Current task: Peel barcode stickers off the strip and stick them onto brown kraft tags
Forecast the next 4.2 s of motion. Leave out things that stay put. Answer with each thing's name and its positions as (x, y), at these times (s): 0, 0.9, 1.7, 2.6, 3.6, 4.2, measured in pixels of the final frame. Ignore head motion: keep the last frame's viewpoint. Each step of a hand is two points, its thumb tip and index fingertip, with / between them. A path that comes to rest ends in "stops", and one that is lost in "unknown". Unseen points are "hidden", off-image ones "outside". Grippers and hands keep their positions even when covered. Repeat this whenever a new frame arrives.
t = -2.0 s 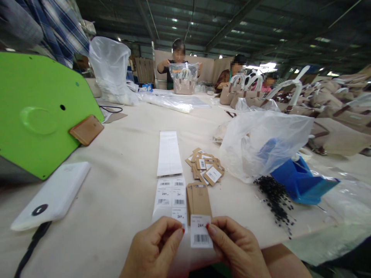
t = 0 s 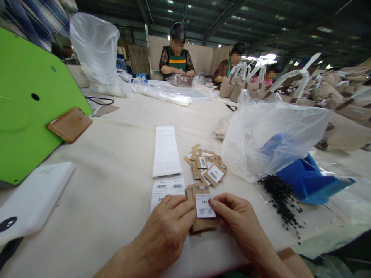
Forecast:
white barcode sticker: (205, 205) (204, 206) (204, 206) (203, 203) (203, 206) (217, 186)
brown kraft tag: (203, 209) (203, 209) (203, 209) (203, 209) (203, 207) (217, 185)
left hand: (194, 216)/(202, 216) (189, 215)/(200, 218) (198, 221)/(203, 215) (205, 237)/(207, 215) (209, 250)/(205, 224) (204, 240)/(202, 218)
right hand: (208, 199)/(212, 208) (207, 200)/(210, 209) (208, 201)/(209, 208) (208, 226)/(199, 205) (204, 190)/(207, 196) (220, 170)/(221, 178)

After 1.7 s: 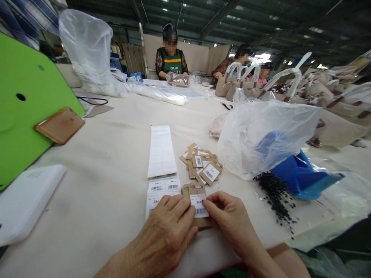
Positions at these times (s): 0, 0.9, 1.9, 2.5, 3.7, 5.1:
white barcode sticker: (199, 205) (198, 202) (198, 204) (212, 184) (209, 161) (209, 161)
white barcode sticker: hidden hidden hidden hidden (177, 233) (173, 254)
brown kraft tag: (199, 206) (199, 206) (198, 206) (212, 183) (210, 163) (210, 163)
long white sticker backing strip: (164, 188) (164, 188) (164, 188) (164, 188) (165, 200) (162, 196)
left hand: (193, 221)/(198, 214) (200, 237)/(202, 214) (204, 249)/(200, 223) (199, 239)/(197, 217) outside/(185, 236) (125, 268)/(122, 223)
right hand: (204, 200)/(205, 207) (203, 225)/(194, 204) (199, 189)/(202, 195) (214, 169)/(216, 176) (195, 248)/(185, 238) (189, 257)/(180, 254)

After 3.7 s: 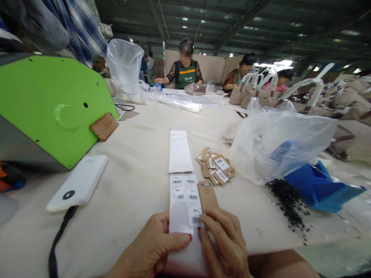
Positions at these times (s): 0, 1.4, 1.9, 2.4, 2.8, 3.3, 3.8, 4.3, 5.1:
white barcode sticker: (195, 215) (195, 225) (198, 243) (205, 239) (217, 217) (213, 199) stops
left hand: (201, 238)/(203, 216) (156, 232)/(152, 202) (196, 230)/(184, 245) (199, 230)/(192, 247) (188, 211)/(191, 211) (201, 205)/(208, 206) stops
right hand: (210, 230)/(202, 219) (206, 231)/(200, 227) unknown

